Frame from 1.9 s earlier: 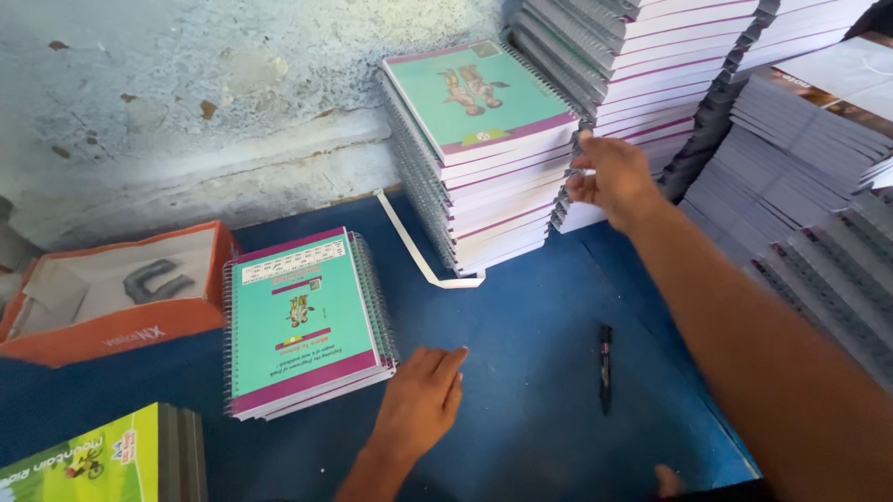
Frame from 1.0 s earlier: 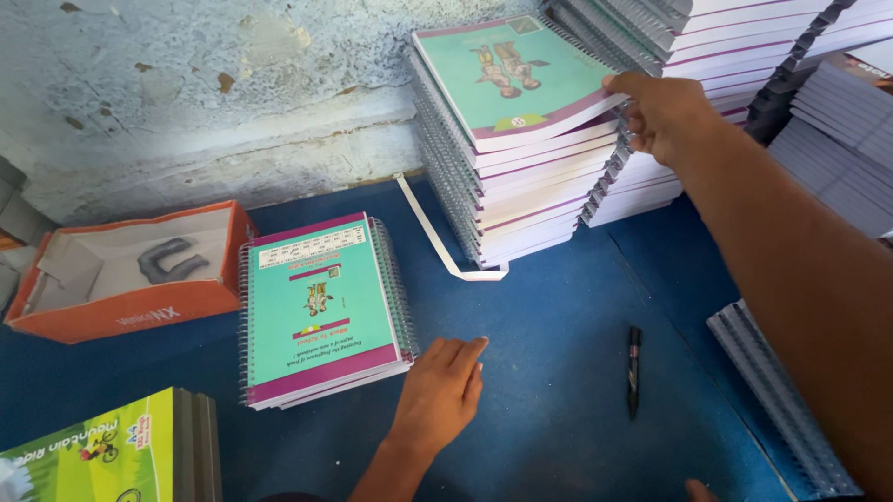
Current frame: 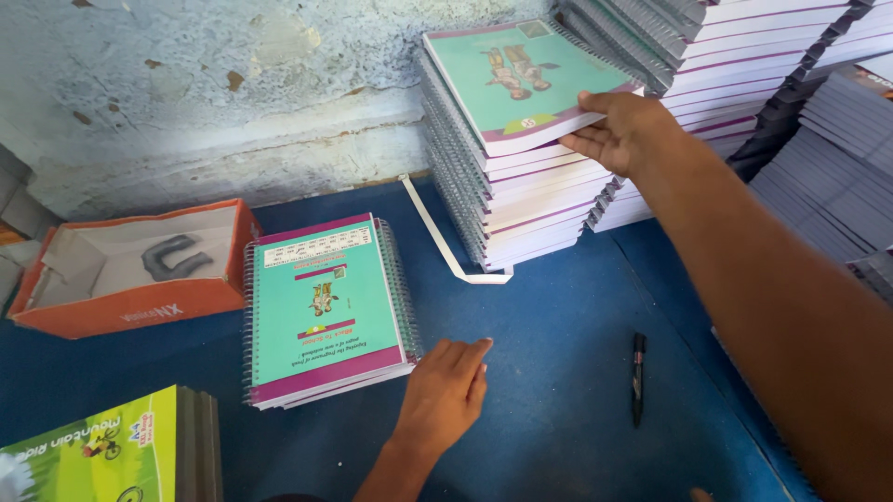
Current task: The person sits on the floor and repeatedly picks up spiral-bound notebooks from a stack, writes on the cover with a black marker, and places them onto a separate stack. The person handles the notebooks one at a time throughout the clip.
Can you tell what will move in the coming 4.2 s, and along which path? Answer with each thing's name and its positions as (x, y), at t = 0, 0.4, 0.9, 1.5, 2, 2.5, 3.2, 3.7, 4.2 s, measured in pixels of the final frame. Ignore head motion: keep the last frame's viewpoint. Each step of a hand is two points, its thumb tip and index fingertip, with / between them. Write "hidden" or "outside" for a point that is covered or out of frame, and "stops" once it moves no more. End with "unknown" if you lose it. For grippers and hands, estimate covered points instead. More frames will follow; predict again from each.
teal spiral notebook: (526, 79) (544, 95) (564, 110) (584, 124) (648, 229) (656, 341) (609, 382) (601, 345) (550, 362)
left hand: (482, 368)/(488, 342) (480, 368)/(487, 341) (481, 369)/(486, 340) (480, 368)/(482, 317) (486, 360)/(490, 310) (661, 411)/(697, 383) (611, 399)/(612, 382) (592, 369)/(567, 343) (518, 347)/(497, 333)
right hand: (582, 94)/(579, 104) (624, 116)/(613, 122) (618, 139)/(607, 155) (637, 167)/(621, 164) (739, 290)/(702, 272) (755, 375)/(707, 345) (732, 337)/(662, 368) (639, 398)/(625, 344) (610, 392)/(605, 357)

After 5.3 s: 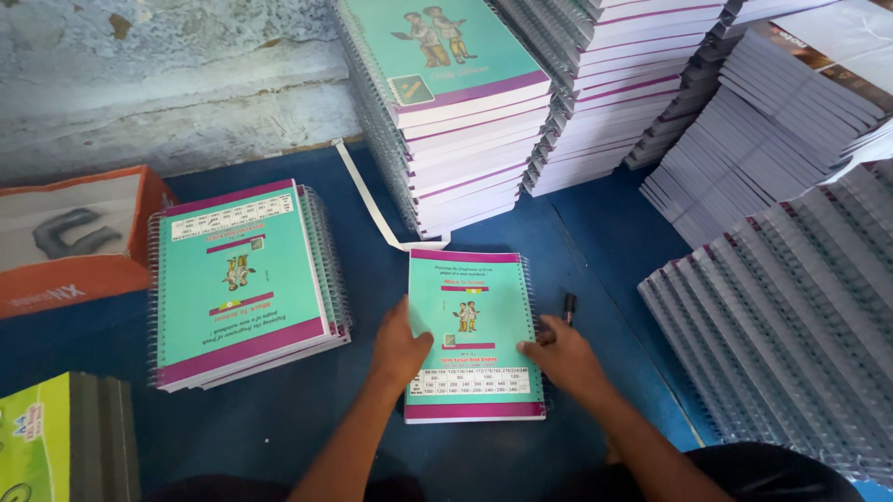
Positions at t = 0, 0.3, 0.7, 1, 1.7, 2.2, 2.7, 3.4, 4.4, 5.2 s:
black marker: (568, 312) (568, 312) (572, 341) (570, 342) (567, 357) (536, 375) (533, 375) (533, 373) (601, 323) (584, 339)
left hand: (427, 332)/(406, 292) (424, 337)/(416, 297) (428, 343)/(415, 306) (434, 361)/(418, 318) (434, 359)/(418, 321) (434, 359)/(417, 319) (434, 360)/(417, 320) (434, 361)/(416, 321) (433, 361)/(416, 320) (425, 356)/(403, 344)
right hand: (521, 346)/(544, 317) (528, 344)/(540, 321) (560, 337)/(583, 347) (557, 349)/(574, 360) (536, 347)/(545, 353) (516, 370)/(504, 372) (512, 369)/(502, 370) (513, 369)/(504, 372) (563, 322)/(564, 322) (567, 359)/(585, 381)

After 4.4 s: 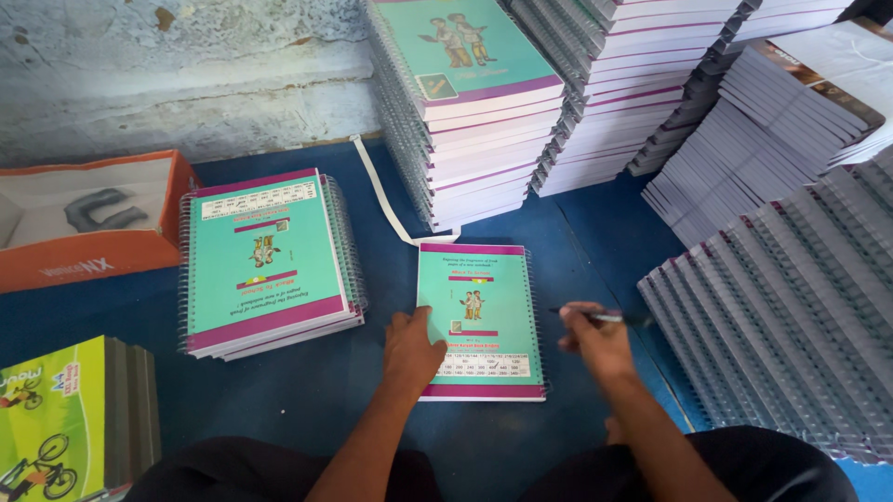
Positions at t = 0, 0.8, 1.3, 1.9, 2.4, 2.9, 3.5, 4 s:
teal spiral notebook: (477, 319) (478, 320) (477, 321) (475, 319) (481, 317) (486, 319) (460, 313) (334, 274)
black marker: (603, 317) (585, 334) (586, 317) stops
left hand: (441, 346)/(425, 307) (433, 341)/(412, 330) (433, 341)/(415, 334) (429, 342)/(412, 336) (433, 345)/(419, 336) (427, 332)/(431, 332) (401, 331)/(401, 317) (272, 304)/(275, 283)
right hand: (566, 313)/(567, 314) (569, 350)/(585, 372) (535, 328)/(547, 326) (526, 316)/(527, 331) (523, 328)/(526, 314) (531, 328)/(529, 314) (510, 330)/(510, 304) (393, 289)/(395, 263)

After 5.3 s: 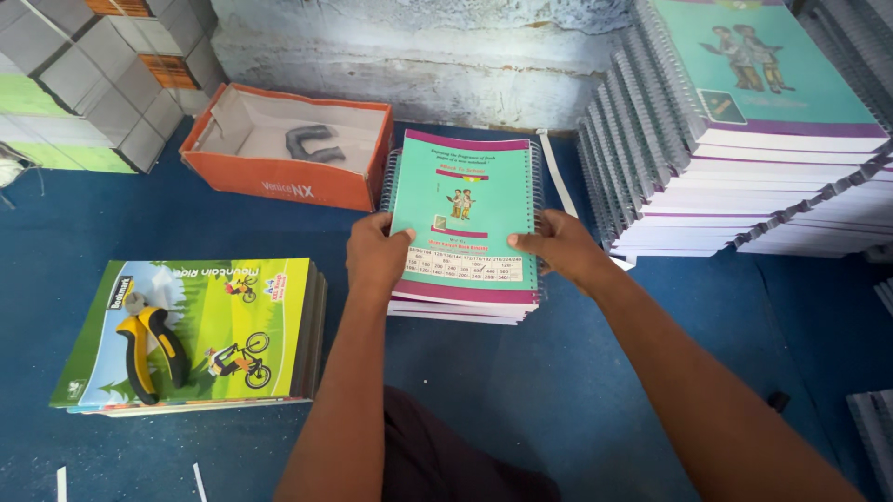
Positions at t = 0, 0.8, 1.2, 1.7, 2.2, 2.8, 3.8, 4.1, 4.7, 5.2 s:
teal spiral notebook: (754, 66) (754, 66) (754, 66) (754, 66) (754, 66) (754, 66) (754, 66) (754, 66) (754, 69) (733, 109)
left hand: (409, 233)/(402, 222) (411, 234)/(400, 225) (411, 237)/(389, 220) (401, 241)/(384, 227) (391, 241)/(383, 229) (426, 250)/(415, 229) (595, 271)/(596, 249) (658, 138)/(630, 153) (717, 104)/(693, 110) (701, 139)/(699, 135)
right hand: (511, 240)/(520, 232) (507, 242)/(522, 236) (508, 242)/(524, 232) (506, 241)/(527, 229) (520, 258)/(547, 236) (545, 271)/(573, 250) (693, 378)/(701, 352) (693, 383)/(703, 351) (691, 381)/(701, 347) (687, 376)/(688, 347)

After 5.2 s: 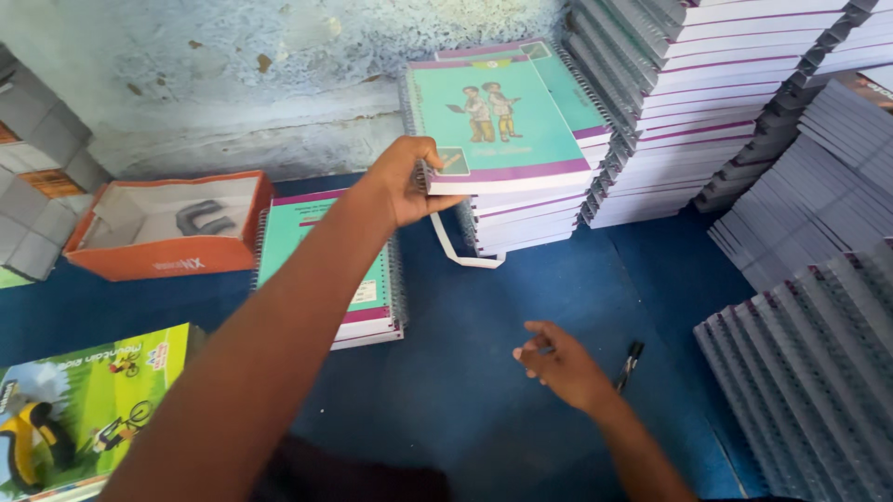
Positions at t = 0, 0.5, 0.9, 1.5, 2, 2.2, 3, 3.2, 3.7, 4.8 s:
teal spiral notebook: (495, 121) (492, 128) (496, 205) (524, 322) (563, 335) (560, 352) (478, 368) (485, 371) (515, 342) (504, 355)
left hand: (441, 156)/(455, 151) (451, 170)/(456, 165) (442, 267)/(437, 249) (460, 383)/(463, 363) (504, 378)/(499, 369) (545, 352)/(548, 350) (488, 348)/(478, 341) (478, 376)/(461, 338) (481, 349)/(476, 312) (471, 360)/(457, 346)
right hand: (517, 353)/(527, 328) (519, 349)/(529, 327) (624, 283)/(556, 293) (567, 331)/(559, 316) (578, 344)/(577, 330) (570, 356)/(573, 329) (481, 381)/(479, 364) (515, 364)/(514, 362) (566, 338)/(556, 342) (606, 365)/(635, 376)

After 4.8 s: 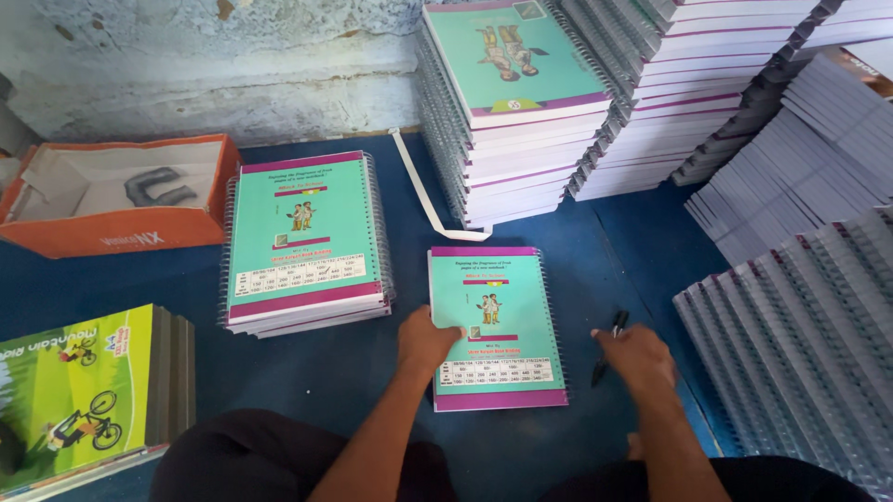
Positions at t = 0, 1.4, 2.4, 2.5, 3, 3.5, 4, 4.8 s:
teal spiral notebook: (494, 326) (492, 324) (492, 325) (492, 325) (493, 326) (494, 326) (495, 328) (509, 311)
black marker: (610, 347) (559, 361) (554, 361) (553, 364) (554, 361) (611, 336) (604, 341) (604, 342)
left hand: (463, 332)/(447, 318) (462, 331)/(443, 315) (463, 332)/(441, 317) (462, 332)/(442, 316) (463, 333)/(443, 316) (462, 334)/(443, 318) (462, 334)/(443, 319) (489, 313)/(472, 289)
right hand: (594, 333)/(620, 343) (536, 366)/(531, 359) (534, 368)/(530, 364) (530, 370)/(525, 364) (531, 365)/(528, 363) (578, 328)/(578, 324) (588, 351)/(603, 374) (615, 325)/(620, 332)

